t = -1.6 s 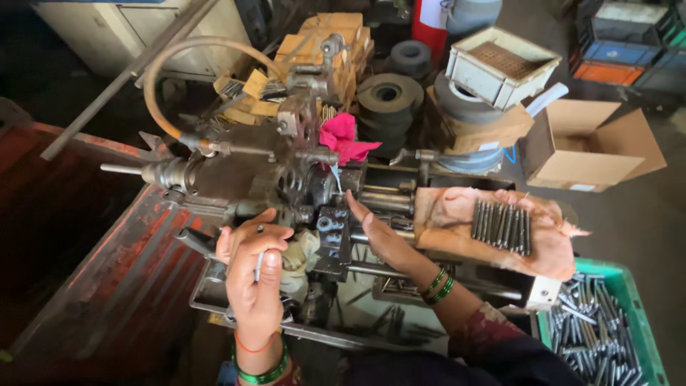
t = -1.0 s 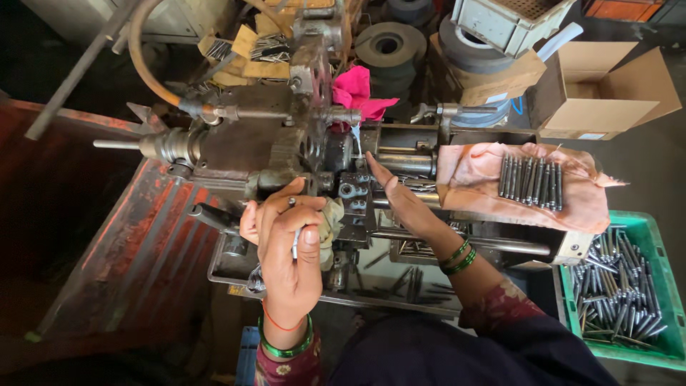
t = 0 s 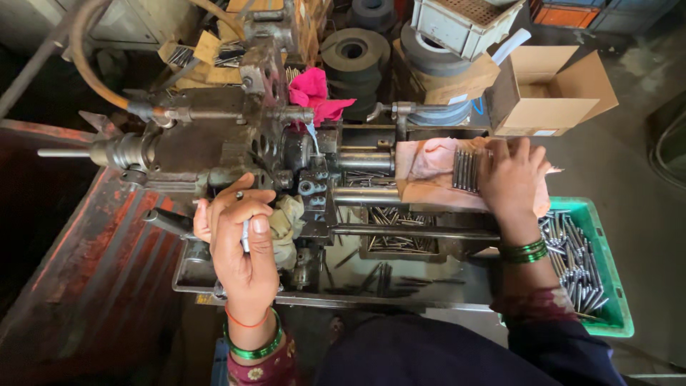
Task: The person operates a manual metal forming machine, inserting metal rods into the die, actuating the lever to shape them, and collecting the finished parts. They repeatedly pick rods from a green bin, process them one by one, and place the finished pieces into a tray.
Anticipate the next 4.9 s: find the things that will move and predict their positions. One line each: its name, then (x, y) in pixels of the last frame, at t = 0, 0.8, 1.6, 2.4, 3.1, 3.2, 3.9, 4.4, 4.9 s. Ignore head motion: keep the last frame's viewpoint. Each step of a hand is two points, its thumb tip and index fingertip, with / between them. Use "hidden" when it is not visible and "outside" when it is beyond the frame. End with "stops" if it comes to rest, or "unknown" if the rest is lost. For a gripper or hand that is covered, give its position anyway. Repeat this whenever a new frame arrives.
right hand: (483, 153)/(493, 148) (484, 158)/(495, 153) (360, 145)/(360, 147) (360, 152)/(359, 153) (356, 153)/(356, 153) (356, 153)/(355, 153) stops

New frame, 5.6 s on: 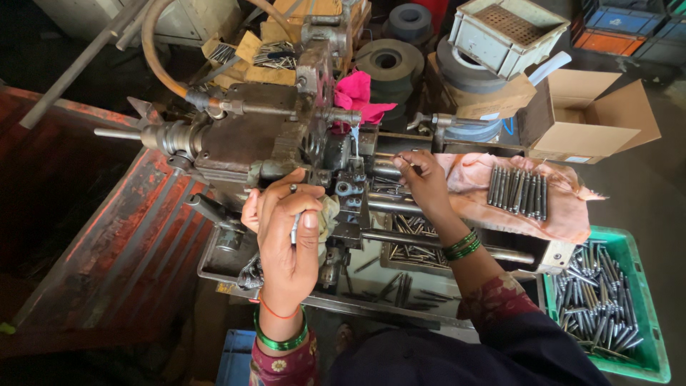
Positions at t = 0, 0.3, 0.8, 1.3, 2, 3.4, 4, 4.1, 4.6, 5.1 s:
short steel rod: (356, 158) (356, 158) (356, 158) (356, 158) (356, 158) (356, 173) hidden hidden hidden hidden
short steel rod: (411, 163) (412, 165) (411, 167) (408, 170) (414, 167) (378, 159) (409, 165) (407, 166) (370, 164) (362, 166)
right hand: (396, 161)/(395, 159) (398, 163)/(394, 159) (396, 164)/(396, 162) (395, 170)/(395, 168) (403, 165)/(398, 165) (365, 162)/(361, 156) (401, 163)/(405, 165) (407, 157)/(402, 159) (386, 165)/(379, 159) (377, 173)/(367, 154)

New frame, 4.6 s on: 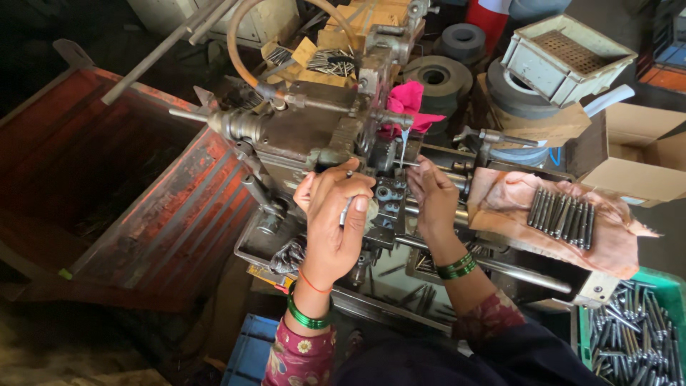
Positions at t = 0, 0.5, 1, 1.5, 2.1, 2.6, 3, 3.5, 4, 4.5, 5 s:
right hand: (423, 166)/(417, 159) (414, 172)/(407, 153) (418, 183)/(418, 173) (420, 203)/(407, 163) (421, 203)/(408, 163) (422, 205)/(407, 163) (423, 205)/(408, 163) (423, 206)/(407, 163) (433, 213)/(417, 175) (442, 232)/(430, 217) (468, 281)/(455, 264)

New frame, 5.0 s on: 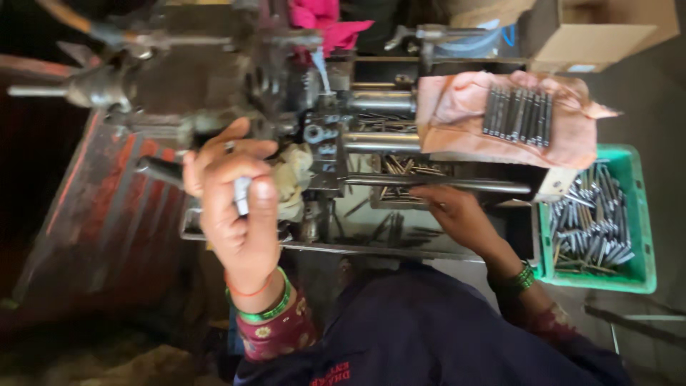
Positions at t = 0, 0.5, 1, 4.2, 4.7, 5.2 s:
machine lever with silver handle: (242, 195) (212, 197) hidden hidden hidden hidden
bunch of steel rods: hidden hidden hidden (575, 186) (605, 195) (572, 178)
left hand: (267, 180)/(269, 169) (239, 188)/(228, 175) (190, 200)/(193, 186) unknown
right hand: (428, 204)/(413, 190) (430, 223)/(423, 213) (545, 218)/(542, 215) (574, 177)/(578, 171) (616, 176)/(613, 179) (567, 166)/(577, 165)

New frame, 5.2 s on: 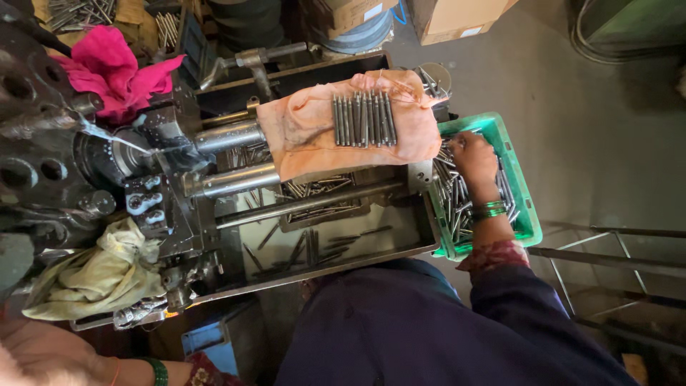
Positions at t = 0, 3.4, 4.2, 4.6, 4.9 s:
bunch of steel rods: (458, 149) (462, 187) (453, 133) (325, 135) (318, 126)
left hand: outside (3, 325)/(16, 316) outside (1, 292)/outside (4, 291)/outside
right hand: (449, 139)/(459, 136) (454, 184)/(467, 183) (480, 89)/(477, 89) (332, 73)/(346, 67) (338, 96)/(344, 73)

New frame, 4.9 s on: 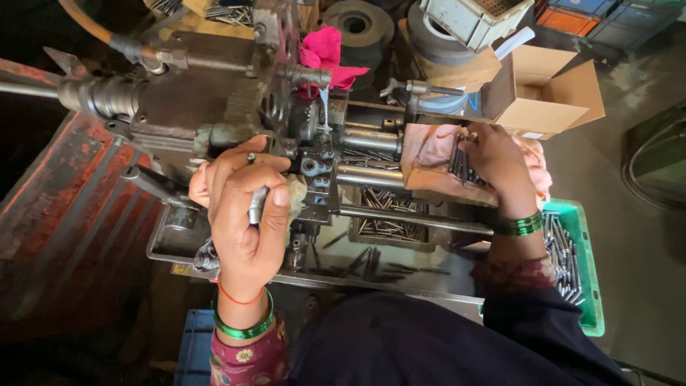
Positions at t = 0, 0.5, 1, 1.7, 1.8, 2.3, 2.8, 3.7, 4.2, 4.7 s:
short steel rod: hidden (403, 134) (393, 130) (377, 122) (361, 121) (324, 124) (299, 122) hidden hidden hidden
bunch of steel rods: (465, 159) (477, 155) (477, 155) (477, 155) (477, 155) (477, 155) (477, 155) (477, 155) (486, 153) (483, 147)
right hand: (463, 143)/(473, 127) (409, 129)/(409, 127) (332, 124)/(332, 120) (381, 113)/(376, 115) (379, 111)/(371, 109) (348, 122)/(341, 114) (367, 53)/(341, 22) (541, 179)/(542, 175) (466, 153)/(480, 134) (444, 151)/(462, 128)

